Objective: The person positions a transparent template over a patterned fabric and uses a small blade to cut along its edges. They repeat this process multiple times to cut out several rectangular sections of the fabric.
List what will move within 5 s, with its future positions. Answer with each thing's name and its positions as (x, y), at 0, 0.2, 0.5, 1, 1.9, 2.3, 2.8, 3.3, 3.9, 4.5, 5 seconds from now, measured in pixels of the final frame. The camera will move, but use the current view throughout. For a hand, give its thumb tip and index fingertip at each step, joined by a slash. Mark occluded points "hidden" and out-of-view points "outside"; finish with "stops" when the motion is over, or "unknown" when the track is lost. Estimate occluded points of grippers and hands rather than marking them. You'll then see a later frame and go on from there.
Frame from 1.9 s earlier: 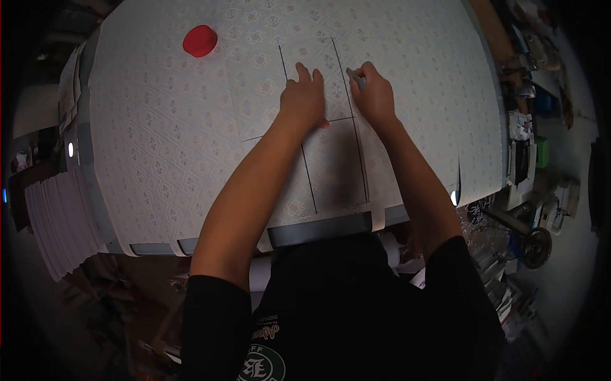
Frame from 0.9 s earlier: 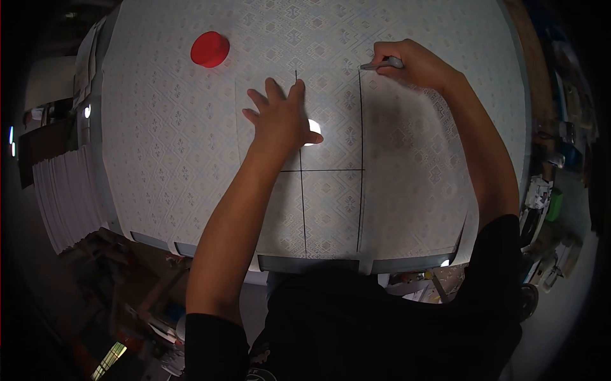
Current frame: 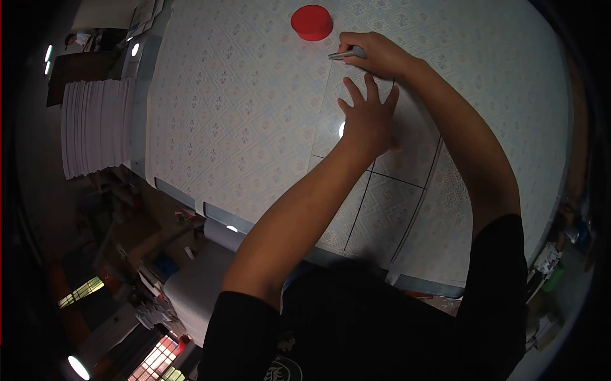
small gray cutting blade: (347, 54) (359, 55) (408, 183) (402, 277) (403, 274) (353, 260) (303, 246) (301, 247) (290, 250) (297, 216) (314, 146)
transparent template with black lines: (371, 171) (375, 173) (371, 175) (370, 182) (369, 182) (369, 183) (370, 178) (369, 178) (372, 174) (374, 173) (386, 175)
left hand: (395, 151)/(394, 90) (390, 157)/(387, 117) (343, 222)/(338, 191) (326, 228)/(338, 189) (317, 224)/(339, 187) (319, 221)/(340, 187) (320, 216)/(341, 183) (317, 209)/(338, 182) (319, 211)/(347, 176) (338, 154)/(355, 135) (359, 98)/(372, 88)
right hand: (345, 63)/(345, 53) (352, 64)/(355, 56) (402, 190)/(401, 181) (404, 280)/(401, 277) (406, 276)/(403, 274) (361, 262)/(357, 261) (302, 247)/(300, 242) (303, 253)/(301, 241) (286, 251)/(293, 252) (295, 215)/(300, 217) (311, 145)/(318, 146)

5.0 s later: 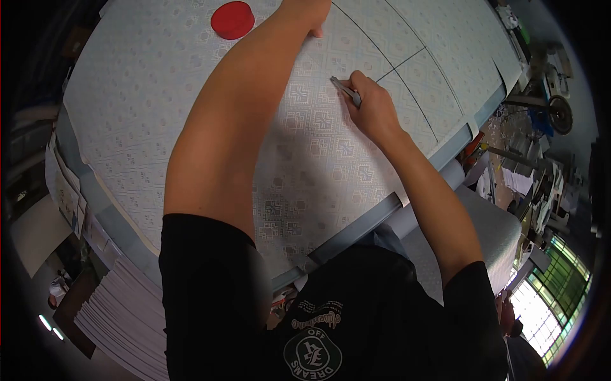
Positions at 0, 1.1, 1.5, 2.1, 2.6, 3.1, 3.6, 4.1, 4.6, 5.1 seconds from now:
small gray cutting blade: (347, 91) (430, 94) (347, 164) (356, 161) (374, 172) (379, 177) stops
transparent template with black lines: (394, 69) (396, 69) (301, 131) (287, 146) (282, 154) (284, 156) stops
left hand: (317, 45)/(315, 31) (350, 91)/(348, 64) (273, 168)/(240, 155) (304, 221)/(273, 212) (320, 236)/(286, 223) (322, 236)/(289, 223) stops
right hand: (343, 94)/(349, 88) (420, 96)/(422, 84) (357, 185)/(349, 174) (363, 194)/(349, 173) (361, 200)/(366, 182) (365, 200)/(368, 172) (365, 204)/(372, 185) stops

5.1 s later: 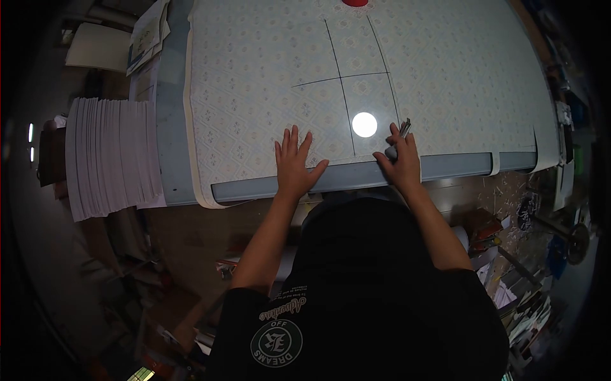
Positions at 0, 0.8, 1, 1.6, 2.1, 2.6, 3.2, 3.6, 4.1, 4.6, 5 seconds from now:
small gray cutting blade: (399, 137) (400, 137) (400, 138) (423, 162) (419, 160) (416, 157) (404, 97) (401, 83) (377, 17) (380, 8) (376, 5)
right hand: (378, 155)/(391, 142) (378, 156)/(390, 141) (378, 155)/(390, 142) (413, 159)/(422, 150) (414, 160)/(421, 156) (413, 159)/(419, 154) (400, 99)/(407, 97) (396, 82)/(402, 79) (373, 18)/(378, 14) (378, 13)/(377, 9) (375, 11)/(374, 7)

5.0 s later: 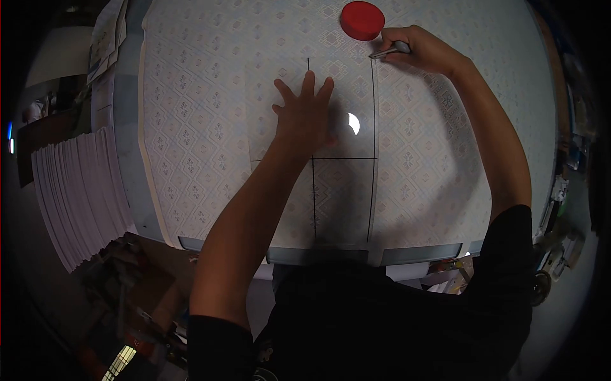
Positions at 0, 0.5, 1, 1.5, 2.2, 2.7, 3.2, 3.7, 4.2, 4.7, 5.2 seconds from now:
small gray cutting blade: (390, 50) (291, 46) (256, 54) (338, 92) (381, 250) (382, 249) (347, 254) (273, 251) (275, 248) (268, 260) (261, 230)
left hand: (328, 140)/(328, 79) (327, 141)/(325, 80) (328, 140)/(326, 80) (314, 179)/(304, 154) (272, 224)/(282, 179) (272, 224)/(282, 178) (272, 220)/(281, 177) (273, 218)/(284, 176) (277, 222)/(285, 180) (284, 225)/(292, 189) (275, 189)/(288, 161)
right hand: (387, 60)/(387, 54) (290, 56)/(289, 47) (255, 63)/(253, 54) (331, 101)/(331, 87) (388, 253)/(377, 251) (390, 253)/(383, 249) (353, 256)/(348, 252) (276, 251)/(273, 249) (282, 251)/(275, 246) (266, 260)/(269, 254) (260, 231)/(263, 229)

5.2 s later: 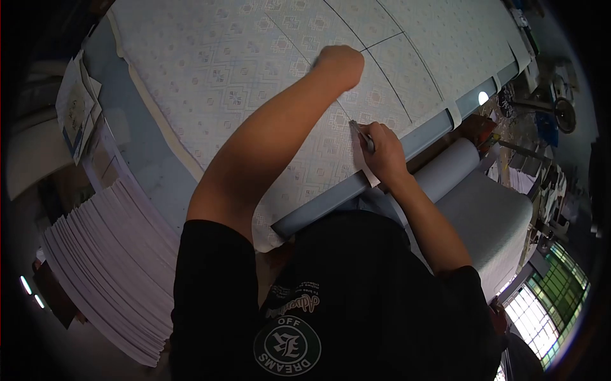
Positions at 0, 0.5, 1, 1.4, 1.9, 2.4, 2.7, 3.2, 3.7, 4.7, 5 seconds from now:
small gray cutting blade: (363, 136) (316, 69) (278, 21) (275, 19) (392, 88) (330, 143) (333, 147) (335, 152) stops
transparent template with black lines: (367, 49) (368, 51) (371, 53) (369, 51) (327, 65) (247, 116) (250, 120) (252, 124) stops
left hand: (349, 95)/(344, 69) (308, 43)/(308, 26) (290, 21)/(287, 8) (287, 17)/(278, 5) (237, 65)/(217, 59) (262, 191)/(240, 180) (271, 192)/(245, 182) (286, 209)/(254, 190) stops
right hand: (362, 139)/(365, 132) (315, 73)/(320, 66) (275, 26)/(279, 18) (272, 22)/(275, 11) (382, 99)/(387, 77) (333, 167)/(323, 148) (334, 178)/(321, 145) (330, 181)/(325, 149) (323, 185)/(330, 161) stops

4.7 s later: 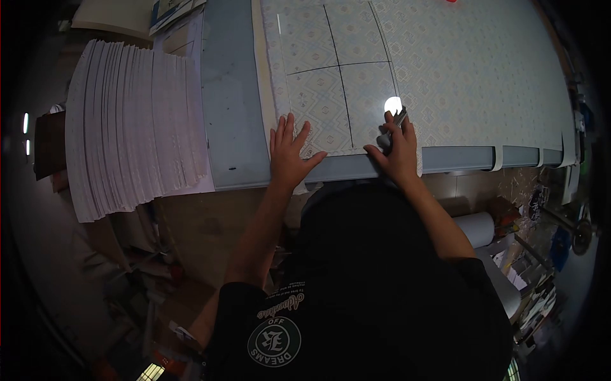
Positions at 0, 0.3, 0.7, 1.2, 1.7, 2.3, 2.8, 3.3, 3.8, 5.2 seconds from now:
small gray cutting blade: (393, 127) (393, 127) (394, 127) (394, 126) (393, 127) (393, 126) (425, 150) (421, 157) (418, 153) (405, 86)
left hand: (324, 154)/(307, 123) (324, 155)/(307, 124) (324, 155)/(308, 124) (324, 154)/(308, 125) (324, 154)/(307, 126) (324, 155)/(308, 125) (324, 155)/(307, 124) (323, 150)/(307, 125) (371, 106)/(364, 74) (364, 67)/(354, 27)
right hand: (369, 148)/(384, 127) (369, 148)/(384, 127) (370, 148)/(384, 126) (370, 148)/(385, 127) (370, 148)/(385, 125) (370, 149)/(386, 125) (416, 144)/(423, 139) (415, 156)/(425, 153) (414, 156)/(421, 150) (402, 88)/(409, 86)

